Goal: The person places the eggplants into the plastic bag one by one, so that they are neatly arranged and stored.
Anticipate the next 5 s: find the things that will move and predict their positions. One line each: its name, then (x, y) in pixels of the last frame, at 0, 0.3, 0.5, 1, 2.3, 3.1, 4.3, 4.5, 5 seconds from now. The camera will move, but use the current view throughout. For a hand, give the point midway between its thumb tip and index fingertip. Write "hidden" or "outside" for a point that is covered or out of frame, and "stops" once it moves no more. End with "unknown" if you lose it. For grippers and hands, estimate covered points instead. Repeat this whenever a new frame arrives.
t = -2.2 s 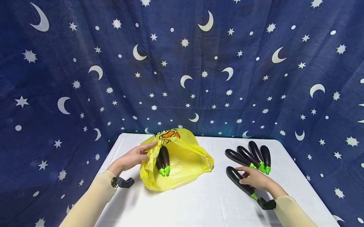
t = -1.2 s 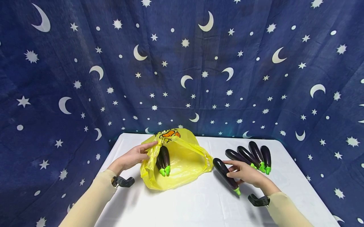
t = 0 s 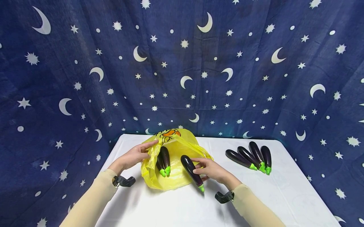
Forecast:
dark purple eggplant with green stem: (192, 172) (183, 169) (179, 165) (175, 158) (172, 158) (168, 160) stops
right hand: (193, 167) (184, 164) (180, 160) (176, 153) (175, 154) (170, 157) (174, 156) (175, 157) (178, 160)

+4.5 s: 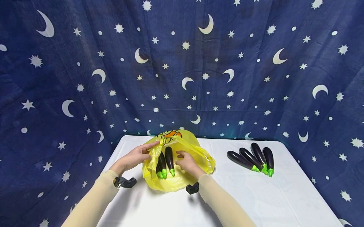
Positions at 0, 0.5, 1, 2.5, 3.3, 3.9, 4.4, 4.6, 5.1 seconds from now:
right hand: (176, 158) (179, 162) (184, 165) (220, 154) (230, 154) (237, 154) (240, 155) stops

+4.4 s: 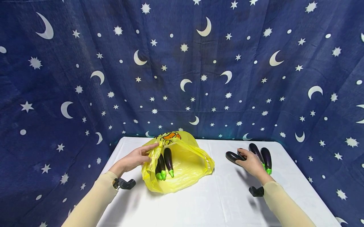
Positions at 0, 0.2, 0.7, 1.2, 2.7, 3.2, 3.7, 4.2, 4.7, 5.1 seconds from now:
dark purple eggplant with green stem: (237, 159) (237, 159) (238, 160) (238, 160) (238, 167) (238, 167) (238, 167) (238, 167) (236, 167) (233, 165)
right hand: (239, 156) (239, 156) (239, 157) (239, 158) (238, 164) (239, 165) (238, 166) (238, 166) (237, 166) (233, 162)

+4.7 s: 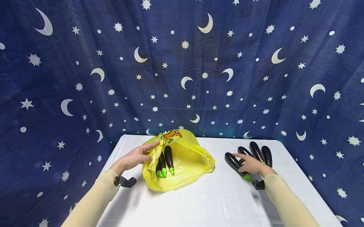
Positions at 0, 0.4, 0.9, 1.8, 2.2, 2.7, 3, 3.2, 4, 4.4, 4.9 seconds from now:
dark purple eggplant with green stem: (237, 165) (233, 164) (226, 161) (215, 163) (206, 166) (193, 167) (184, 166) (181, 165) (175, 156) stops
right hand: (238, 164) (234, 161) (228, 158) (216, 161) (208, 164) (193, 166) (185, 164) (181, 162) (176, 153) stops

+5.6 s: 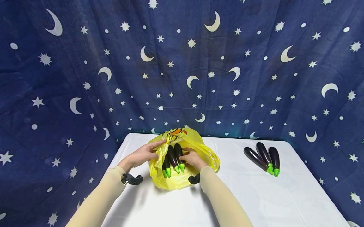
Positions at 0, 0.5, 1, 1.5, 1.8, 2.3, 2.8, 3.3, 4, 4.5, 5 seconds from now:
right hand: (181, 154) (181, 154) (184, 155) (188, 159) (195, 159) (221, 154) (250, 150) (270, 151) (286, 155) (285, 157) (283, 159)

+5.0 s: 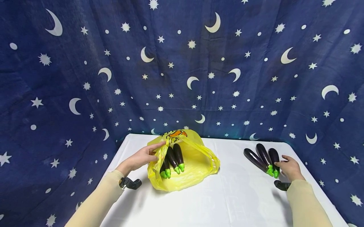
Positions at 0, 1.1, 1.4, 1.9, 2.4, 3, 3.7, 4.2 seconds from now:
dark purple eggplant with green stem: (275, 161) (280, 168) (279, 167) (279, 168) (279, 168) (279, 168) (280, 161) (268, 156)
right hand: (283, 161) (287, 168) (286, 167) (284, 167) (284, 167) (284, 167) (286, 160) (272, 155)

